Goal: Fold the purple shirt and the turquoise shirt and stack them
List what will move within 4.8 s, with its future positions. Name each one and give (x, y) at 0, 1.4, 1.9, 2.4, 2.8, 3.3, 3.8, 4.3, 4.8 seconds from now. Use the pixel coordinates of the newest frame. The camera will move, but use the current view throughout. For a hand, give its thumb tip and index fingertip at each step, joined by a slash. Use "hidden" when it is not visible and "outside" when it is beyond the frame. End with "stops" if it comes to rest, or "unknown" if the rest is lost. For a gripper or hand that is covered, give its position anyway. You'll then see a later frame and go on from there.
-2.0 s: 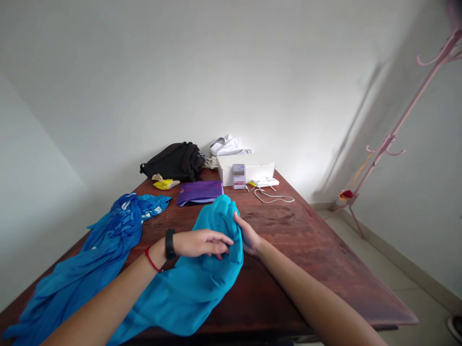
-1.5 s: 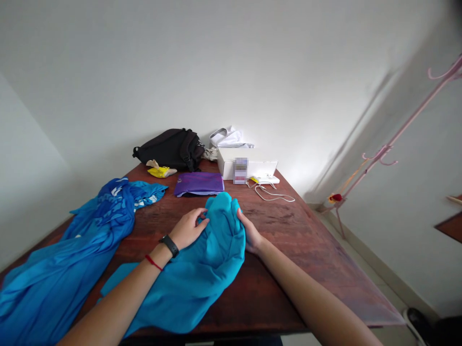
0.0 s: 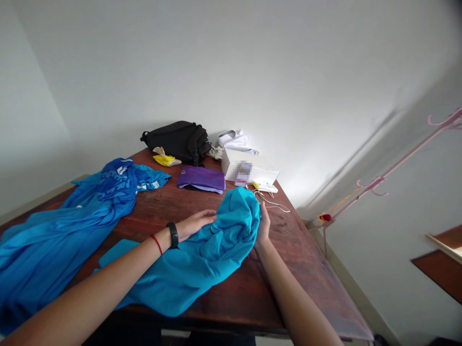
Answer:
turquoise T-shirt with green logo: (201, 256) (192, 262) (195, 250) (196, 219) (184, 241) (182, 243) (203, 245) (221, 261) (224, 248)
left hand: (217, 218)/(220, 214) (212, 212)/(213, 210) (201, 202)/(203, 199) unknown
right hand: (260, 202)/(240, 198) (228, 219)/(230, 224) (256, 204)/(257, 208) (274, 200)/(273, 206) (253, 203)/(250, 210) (233, 231)/(233, 216) (238, 217)/(220, 227) (235, 220)/(235, 222) (247, 208)/(236, 213)

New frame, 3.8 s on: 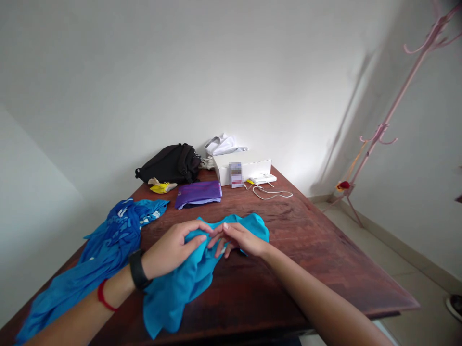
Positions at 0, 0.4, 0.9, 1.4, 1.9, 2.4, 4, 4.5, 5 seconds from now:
turquoise T-shirt with green logo: (195, 263) (218, 273) (223, 258) (225, 258) (223, 248) (222, 245) hidden (216, 295) (227, 283)
left hand: (207, 238)/(214, 234) (233, 272)/(244, 260) (214, 239)/(222, 209) (219, 240)/(228, 234) (194, 237)/(203, 221) (185, 207)/(186, 210) unknown
right hand: (223, 225)/(212, 239) (224, 227)/(227, 229) (232, 212)/(225, 219) (236, 218)/(228, 225) (248, 197)/(239, 201) (254, 193)/(247, 196) unknown

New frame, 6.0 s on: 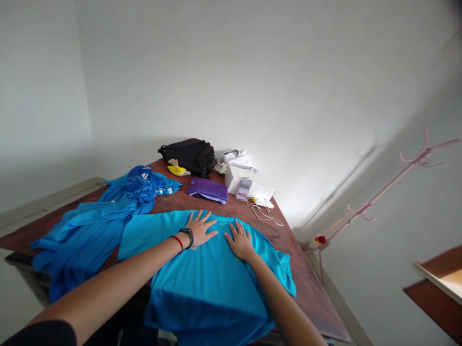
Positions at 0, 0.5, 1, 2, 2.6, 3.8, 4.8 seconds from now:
turquoise T-shirt with green logo: (211, 273) (213, 269) (214, 270) (213, 264) (211, 269) stops
left hand: (217, 233)/(216, 221) (204, 212)/(203, 208) (207, 215)/(206, 211) (208, 205)/(202, 204) (238, 238)/(237, 222) (232, 233)/(241, 223) (230, 239)/(235, 237)
right hand: (225, 234)/(229, 224) (237, 218)/(238, 218) unknown

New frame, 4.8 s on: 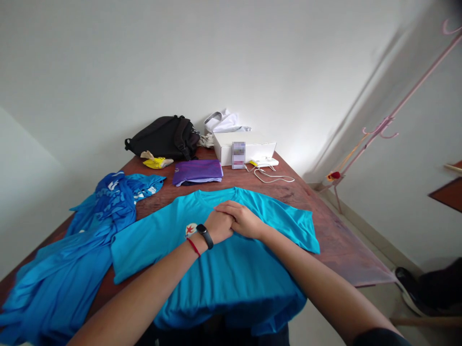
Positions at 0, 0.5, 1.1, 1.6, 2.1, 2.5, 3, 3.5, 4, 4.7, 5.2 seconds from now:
left hand: (235, 222)/(241, 216) (236, 227)/(240, 222) (237, 234)/(239, 230) (243, 234)/(243, 226) (249, 236)/(250, 204) (258, 268)/(266, 229) (259, 260)/(266, 230) unknown
right hand: (231, 220)/(213, 210) (236, 220)/(223, 212) (237, 220)/(230, 219) (236, 219)/(230, 219) (245, 194)/(235, 185) (234, 200)/(244, 215) (239, 194)/(238, 199) (245, 197)/(248, 187) (245, 198)/(248, 187) (244, 197)/(245, 187) (244, 193)/(240, 191)

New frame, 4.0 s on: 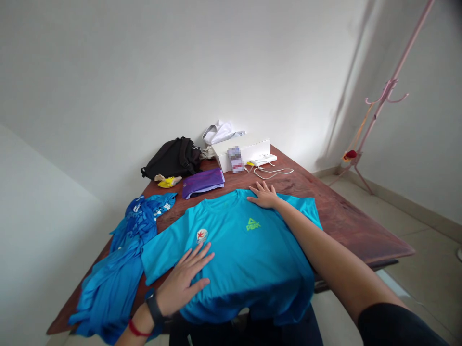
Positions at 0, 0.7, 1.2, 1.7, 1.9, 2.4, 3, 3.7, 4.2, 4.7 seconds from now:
turquoise T-shirt with green logo: (234, 254) (234, 254) (234, 259) (234, 258) (234, 258) (235, 258) (239, 257) (244, 254) (245, 255) (247, 256)
left hand: (210, 283)/(217, 255) (155, 269)/(159, 267) (146, 264)/(135, 261) (151, 250)/(147, 246) (157, 246)/(153, 243) (184, 249)/(184, 247) (180, 258)/(178, 242) (197, 222)/(202, 221) (201, 220)/(204, 213) (199, 219)/(199, 215)
right hand: (247, 198)/(249, 187) (246, 198)/(246, 188) (241, 194)/(239, 192) (237, 201)/(234, 200) (235, 207)/(232, 206) (233, 212)/(231, 211) (233, 214)/(230, 211) (231, 216)/(229, 214) (210, 242)/(207, 241) (201, 260)/(205, 256)

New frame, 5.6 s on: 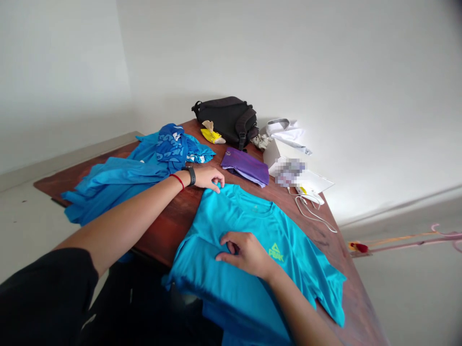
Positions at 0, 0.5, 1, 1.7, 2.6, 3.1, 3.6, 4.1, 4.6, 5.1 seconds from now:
turquoise T-shirt with green logo: (244, 267) (246, 268) (250, 273) (255, 272) (254, 273) (253, 268) (250, 266) (245, 259) stops
left hand: (220, 192)/(222, 188) (222, 207)/(221, 198) (187, 236)/(193, 227) (186, 231)/(197, 211) (174, 272)/(156, 286) (196, 246)/(200, 238) (187, 258)/(175, 254) (223, 194)/(215, 184) (219, 191)/(211, 183) (220, 186)/(210, 182)
right hand: (217, 260)/(221, 249) (222, 249)/(224, 248) (223, 251)/(225, 249) (227, 252)/(227, 251) (224, 260)/(224, 257) (226, 251)/(224, 243) (226, 238)/(227, 233) (234, 225)/(235, 228) stops

